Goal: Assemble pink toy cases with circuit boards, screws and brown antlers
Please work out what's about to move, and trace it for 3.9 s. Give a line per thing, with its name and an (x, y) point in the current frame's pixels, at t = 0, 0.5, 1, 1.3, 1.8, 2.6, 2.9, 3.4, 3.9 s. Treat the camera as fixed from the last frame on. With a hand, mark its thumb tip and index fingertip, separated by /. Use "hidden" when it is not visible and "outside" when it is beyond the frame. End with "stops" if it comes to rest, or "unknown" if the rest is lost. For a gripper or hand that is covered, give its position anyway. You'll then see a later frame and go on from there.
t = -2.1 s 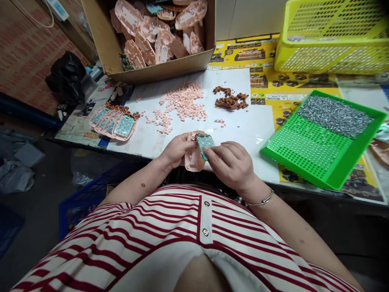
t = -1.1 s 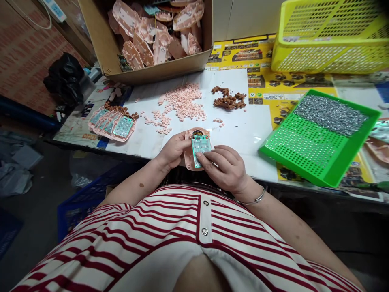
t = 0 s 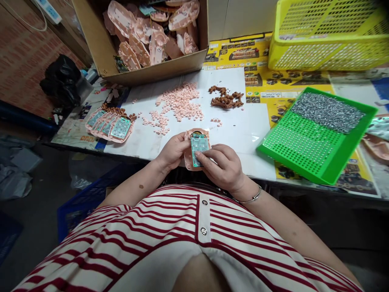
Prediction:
pink toy case: (196, 150) (195, 150) (195, 150) (196, 150) (195, 150) (198, 156) (198, 150) (195, 150) (201, 144)
green circuit board: (200, 150) (198, 151) (198, 150) (200, 150) (196, 150) (201, 159) (199, 150) (196, 151) (201, 144)
left hand: (200, 142)/(200, 138) (199, 142)/(200, 137) (198, 141)/(200, 135) (194, 140)/(199, 137) (201, 143)/(202, 138) (209, 153)/(209, 147) (203, 143)/(205, 138) (204, 146)/(205, 135) (210, 146)/(211, 136)
right hand: (201, 159)/(194, 156) (198, 161)/(191, 155) (199, 161)/(192, 154) (199, 162)/(193, 154) (190, 170)/(193, 156) (210, 142)/(207, 143) (193, 165)/(201, 132) (190, 164)/(198, 133) (200, 155)/(208, 126)

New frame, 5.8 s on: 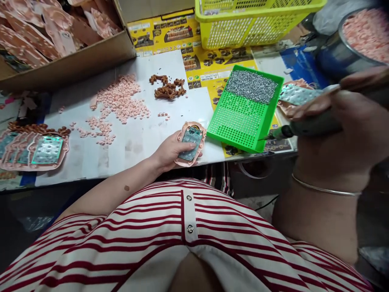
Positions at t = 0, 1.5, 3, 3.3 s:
electric screwdriver: (337, 120) (251, 114) hidden (276, 107)
right hand: (319, 99)/(319, 78) (258, 100)/(247, 95) unknown

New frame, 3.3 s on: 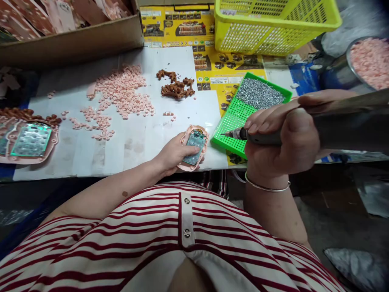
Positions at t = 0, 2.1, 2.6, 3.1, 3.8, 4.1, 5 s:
pink toy case: (194, 148) (196, 143) (196, 142) (200, 147) (204, 181) (202, 186) (203, 185)
electric screwdriver: (319, 130) (315, 135) (313, 135) (344, 142) hidden hidden hidden
left hand: (206, 151)/(202, 139) (208, 144)/(202, 135) (208, 145)/(202, 136) (209, 153)/(211, 141) (185, 188)/(214, 171) (185, 193)/(215, 177) (187, 189)/(213, 176)
right hand: (291, 111)/(292, 114) (265, 129)/(257, 124) (268, 130)/(257, 128) (331, 127)/(328, 122) unknown

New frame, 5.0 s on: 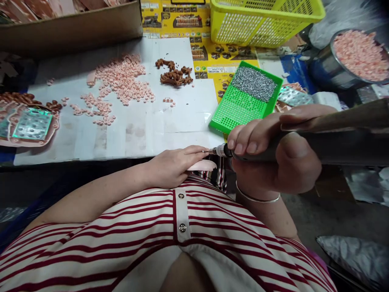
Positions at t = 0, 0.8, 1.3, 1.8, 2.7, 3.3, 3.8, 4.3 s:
pink toy case: (202, 165) (202, 165) (185, 132) (183, 129) (182, 129) (182, 129) (173, 130) (123, 124)
green circuit board: hidden hidden (185, 132) (183, 129) (182, 128) (182, 129) (172, 130) (123, 125)
electric screwdriver: hidden hidden hidden (258, 131) hidden hidden (255, 142) (222, 142)
left hand: (187, 169)/(211, 156) (188, 169)/(210, 157) (193, 132)/(193, 127) (192, 131)/(191, 125) (191, 129)/(190, 124) (192, 130)/(190, 125) (179, 131)/(181, 123) (125, 119)/(134, 114)
right hand: (288, 141)/(293, 127) (283, 139)/(291, 122) (258, 129)/(259, 129) (220, 129)/(218, 138) unknown

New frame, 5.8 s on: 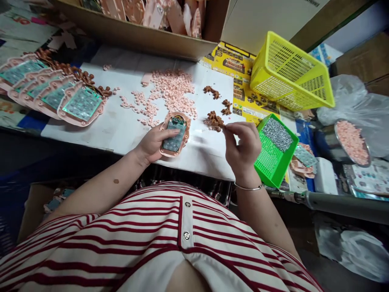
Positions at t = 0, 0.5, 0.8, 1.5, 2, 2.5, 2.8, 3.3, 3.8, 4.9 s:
pink toy case: (174, 135) (177, 135) (177, 134) (195, 154) (185, 144) (189, 153) (189, 153) (189, 154) (190, 158) (87, 104)
green circuit board: (174, 135) (176, 136) (177, 136) (194, 156) (185, 145) (189, 153) (190, 153) (188, 155) (190, 159) (89, 104)
brown antler piece: (219, 126) (204, 152) (203, 152) (214, 151) (211, 136) (209, 136) (207, 137) (204, 137) (206, 140) (97, 89)
left hand: (182, 132)/(184, 128) (184, 133)/(184, 127) (184, 132)/(183, 128) (203, 156)/(207, 149) (194, 141)/(196, 140) (200, 153)/(202, 147) (200, 153)/(201, 148) (200, 155)/(201, 151) (202, 162)/(203, 158) (96, 107)/(81, 87)
right hand: (223, 132)/(221, 131) (212, 158)/(210, 152) (201, 155)/(208, 145) (212, 145)/(209, 148) (215, 142)/(214, 140) (215, 141)/(213, 135) (214, 143)/(211, 136) (210, 143)/(208, 138) (203, 140)/(206, 136) (210, 142)/(208, 141)

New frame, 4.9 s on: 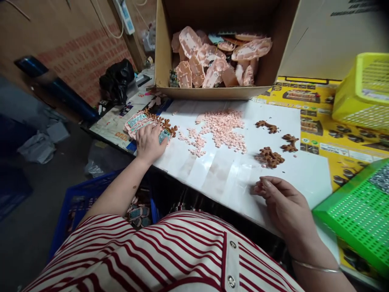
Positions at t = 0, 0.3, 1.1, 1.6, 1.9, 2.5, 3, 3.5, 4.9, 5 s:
pink toy case: (162, 136) (157, 126) (160, 131) stops
green circuit board: (163, 136) (159, 124) (160, 130) stops
brown antler piece: (169, 127) (161, 116) (167, 116) stops
pink toy case: (215, 73) (215, 73) (214, 68) (244, 57) (260, 144) (269, 169) (254, 156) (246, 149) (241, 161) (241, 164)
green circuit board with brown back: hidden hidden hidden (242, 96) (272, 176) (256, 211) (243, 208) (245, 198) (254, 241) (255, 248)
small black speaker: hidden hidden hidden hidden (262, 170) (241, 205) (225, 203) (231, 202) (276, 220) (299, 235)
left hand: (165, 137)/(160, 125) (161, 126)/(157, 117) (246, 64)/(241, 66) (249, 38)/(230, 50) (273, 131)/(254, 127) (294, 222)/(308, 146) (295, 209)/(288, 142) (291, 182)/(286, 129) (279, 236)/(263, 139) (267, 227)/(261, 140)
right hand: (263, 181)/(262, 179) (259, 180)/(255, 181) (252, 179)/(243, 185) (251, 180)/(242, 185) (293, 171)/(276, 155) (300, 177)/(247, 165) (241, 213)/(226, 186) (234, 205)/(231, 181) (267, 220)/(281, 219) (281, 231)/(316, 244)

